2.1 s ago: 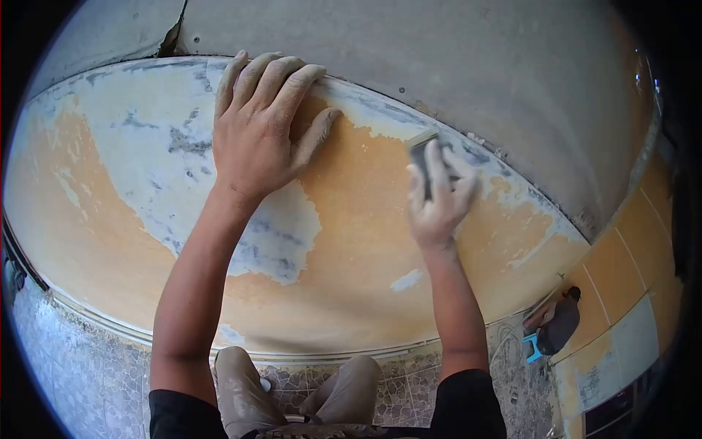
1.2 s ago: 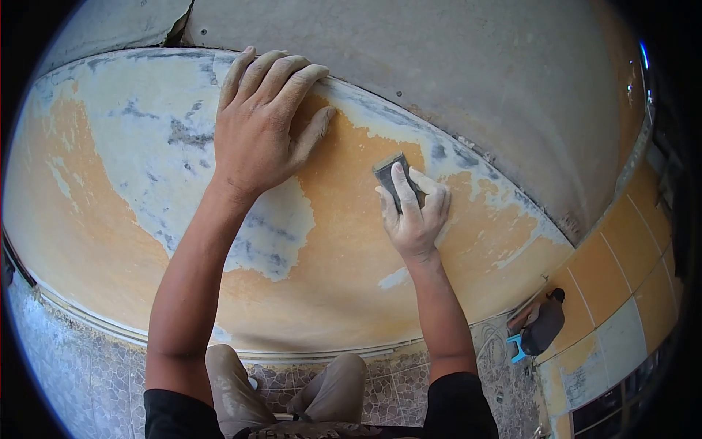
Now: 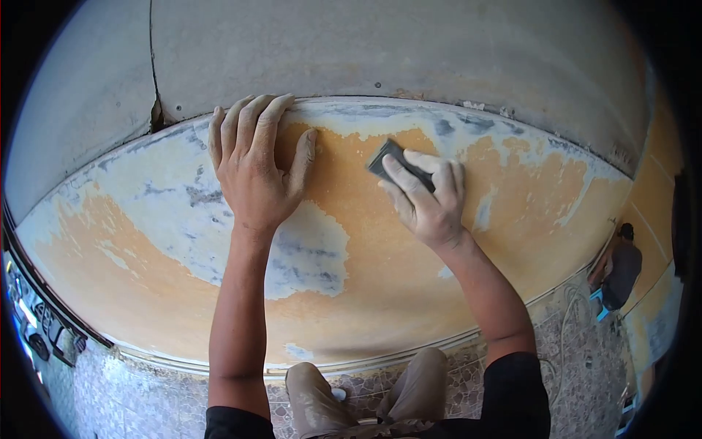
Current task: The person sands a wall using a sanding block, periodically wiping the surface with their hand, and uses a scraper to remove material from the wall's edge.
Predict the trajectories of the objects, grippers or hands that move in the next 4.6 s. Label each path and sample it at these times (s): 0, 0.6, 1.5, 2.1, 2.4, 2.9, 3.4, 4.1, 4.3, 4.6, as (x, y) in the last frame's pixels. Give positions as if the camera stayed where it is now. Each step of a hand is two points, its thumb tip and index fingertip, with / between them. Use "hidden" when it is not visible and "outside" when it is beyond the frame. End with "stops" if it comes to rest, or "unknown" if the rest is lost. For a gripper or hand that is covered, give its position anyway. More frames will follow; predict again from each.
wooden sanding block wrapped in dark sandpaper: (400, 170) (489, 121) (466, 168) (391, 226) (388, 226) stops
left hand: (308, 133)/(294, 100) (308, 132)/(290, 99) (304, 129)/(290, 96) (359, 237)/(364, 203) (359, 271)/(362, 251) (354, 281)/(369, 264) (233, 344)/(383, 336) outside/(377, 411) (270, 435)/(347, 410) (258, 431)/(384, 393)
right hand: (401, 165)/(413, 138) (469, 112)/(493, 98) (442, 164)/(464, 145) (374, 235)/(375, 219) (374, 235)/(375, 219) (372, 241)/(375, 226) stops

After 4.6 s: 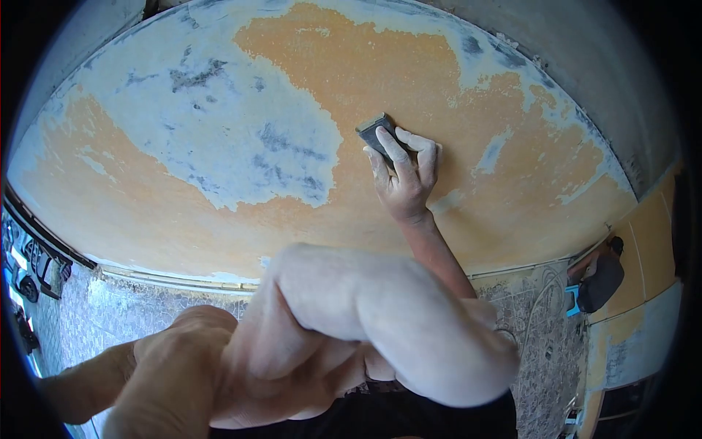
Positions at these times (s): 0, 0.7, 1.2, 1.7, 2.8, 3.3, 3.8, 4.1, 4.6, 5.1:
wooden sanding block wrapped in dark sandpaper: (386, 142) (434, 72) (385, 35) (439, 11) (411, 89) (485, 64) (547, 75) (478, 84) (520, 71) (535, 82)
left hand: (166, 364)/(365, 329) (309, 5)/outside (296, 4)/outside (290, 4)/outside (295, 6)/outside stops
right hand: (367, 150)/(377, 132) (432, 74)/(456, 48) (359, 51)/(366, 18) (404, 7)/outside (400, 87)/(424, 54) (456, 60)/(492, 37) (520, 55)/(551, 55) (457, 78)/(484, 57) (468, 58)/(507, 41) (518, 63)/(548, 64)

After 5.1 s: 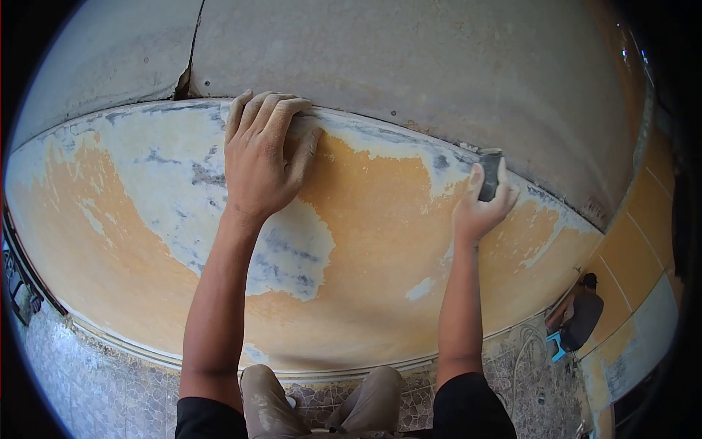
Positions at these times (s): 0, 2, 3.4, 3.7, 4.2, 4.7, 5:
wooden sanding block wrapped in dark sandpaper: (489, 178) (436, 180) (395, 212) (389, 266) (392, 275) (336, 129) (398, 184)
right hand: (476, 165)/(500, 158) (418, 179)/(439, 156) (376, 212)/(395, 183) (420, 226)/(379, 220) (416, 231)/(372, 242) (478, 158)/(483, 149) (463, 157)/(459, 148)

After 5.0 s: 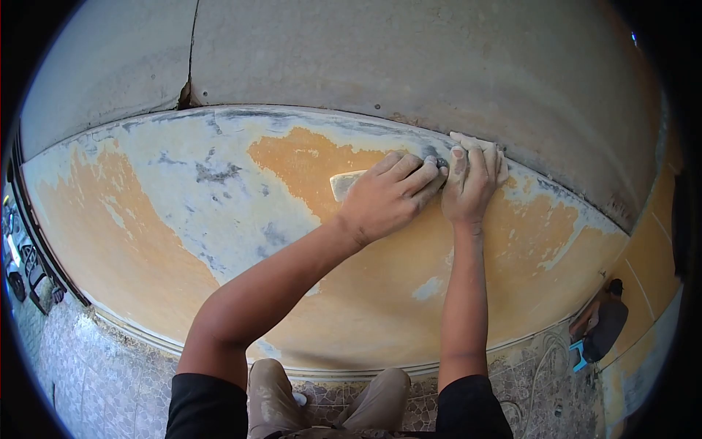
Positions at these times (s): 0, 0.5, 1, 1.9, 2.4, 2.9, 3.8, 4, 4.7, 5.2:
wooden sanding block wrapped in dark sandpaper: (389, 178) (336, 146) (307, 132) (385, 200) (365, 184) (331, 144) (319, 199) (249, 133) (244, 135) (289, 181)
left hand: (417, 191)/(439, 167) (373, 143)/(387, 113) (343, 121)/(338, 91) (413, 206)/(431, 185) (398, 190)/(419, 169) (364, 137)/(370, 104) (344, 195)/(362, 170) (273, 113)/(259, 89) (264, 119)/(245, 94) (317, 174)/(301, 132)
right hand: (455, 147)/(454, 138) (480, 158)/(454, 133) (479, 158)/(454, 137) (475, 154)/(453, 138) (471, 154)/(454, 138) (445, 145)/(452, 140) (445, 144)/(454, 139) (442, 147)/(453, 140) (444, 144)/(454, 140) (425, 154)/(451, 133)

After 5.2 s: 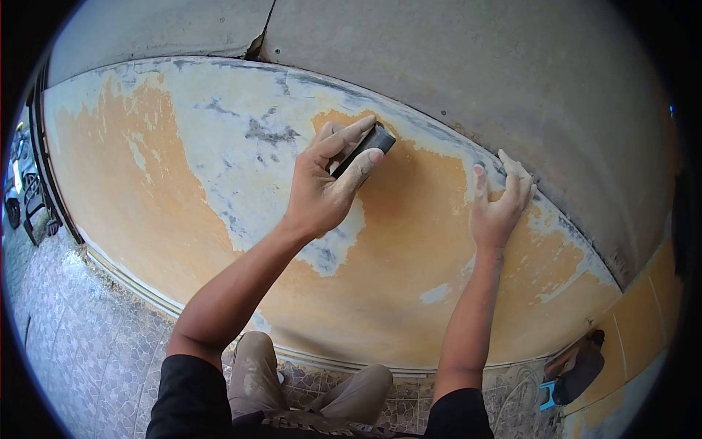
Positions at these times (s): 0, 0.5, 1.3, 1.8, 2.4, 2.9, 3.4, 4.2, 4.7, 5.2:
wooden sanding block wrapped in dark sandpaper: (354, 159) (369, 211) (341, 138) (377, 148) (380, 154) (354, 110) (379, 161) (363, 187) (337, 150) (254, 90)
left hand: (384, 160)/(377, 116) (359, 150)/(380, 131) (344, 113)/(354, 81) (393, 151)/(429, 134) (394, 160)/(413, 139) (371, 108)/(367, 81) (394, 169)/(415, 144) (374, 191)/(394, 173) (356, 154)/(364, 127) (283, 78)/(266, 60)
right hand: (473, 167)/(499, 155) (339, 293)/(345, 213) (405, 235)/(450, 167) (469, 156)/(482, 147) stops

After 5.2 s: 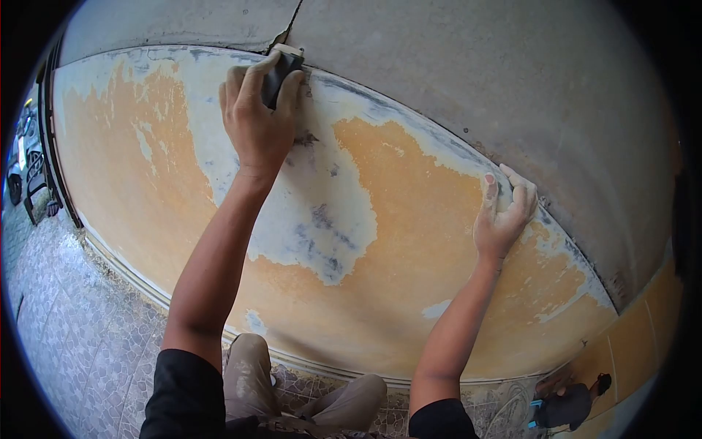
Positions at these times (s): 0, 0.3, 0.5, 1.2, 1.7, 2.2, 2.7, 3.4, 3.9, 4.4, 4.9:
wooden sanding block wrapped in dark sandpaper: (274, 88) (317, 132) (334, 141) (328, 114) (391, 250) (413, 253) (456, 201) (444, 174) (441, 169) (448, 171) (449, 180)
left hand: (306, 79)/(291, 58) (341, 133)/(332, 107) (355, 140)/(348, 113) (359, 123)/(352, 91) (405, 243)/(413, 219) (409, 240)/(419, 212) (370, 92)/(371, 77) (371, 107)/(362, 82) (374, 114)/(365, 83) (378, 120)/(366, 83) (374, 128)/(363, 86)
right hand: (488, 173)/(502, 169) (488, 172)/(502, 168) (488, 171)/(501, 167) (484, 175)/(500, 170) (484, 192)/(502, 180) (422, 259)/(409, 234) (456, 205)/(466, 178) (432, 165)/(450, 133) (430, 162)/(451, 131) (438, 164)/(461, 138) (442, 176)/(464, 151)

